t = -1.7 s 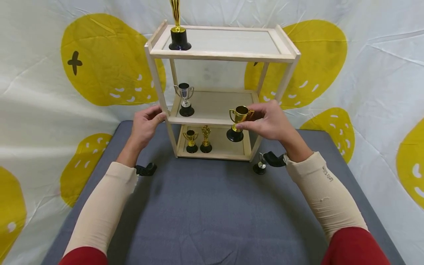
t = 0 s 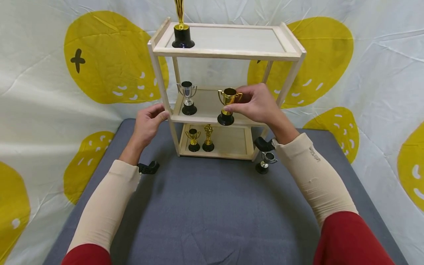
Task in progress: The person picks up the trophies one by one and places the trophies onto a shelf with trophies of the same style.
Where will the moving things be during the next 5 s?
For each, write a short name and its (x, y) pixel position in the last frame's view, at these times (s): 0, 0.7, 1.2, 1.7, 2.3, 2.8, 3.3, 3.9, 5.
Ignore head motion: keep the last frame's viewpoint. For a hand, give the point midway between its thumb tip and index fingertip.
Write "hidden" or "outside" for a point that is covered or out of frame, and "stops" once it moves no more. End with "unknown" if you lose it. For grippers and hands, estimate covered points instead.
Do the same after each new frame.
larger gold cup trophy with black base: (227, 105) (221, 100) (217, 99) (213, 98) (211, 99) stops
right hand: (232, 107) (227, 102) (223, 100) (219, 99) (218, 100) (214, 100) (223, 95) (252, 116) (278, 158)

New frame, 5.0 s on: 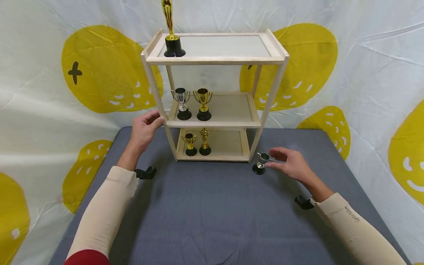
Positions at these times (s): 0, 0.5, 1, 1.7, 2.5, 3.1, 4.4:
silver cup trophy with black base: (261, 163) (261, 163) (261, 163) (266, 161) (271, 151) (273, 140) (264, 106)
right hand: (273, 158) (265, 162) (265, 162) (269, 159) (274, 148) (275, 136) (267, 99)

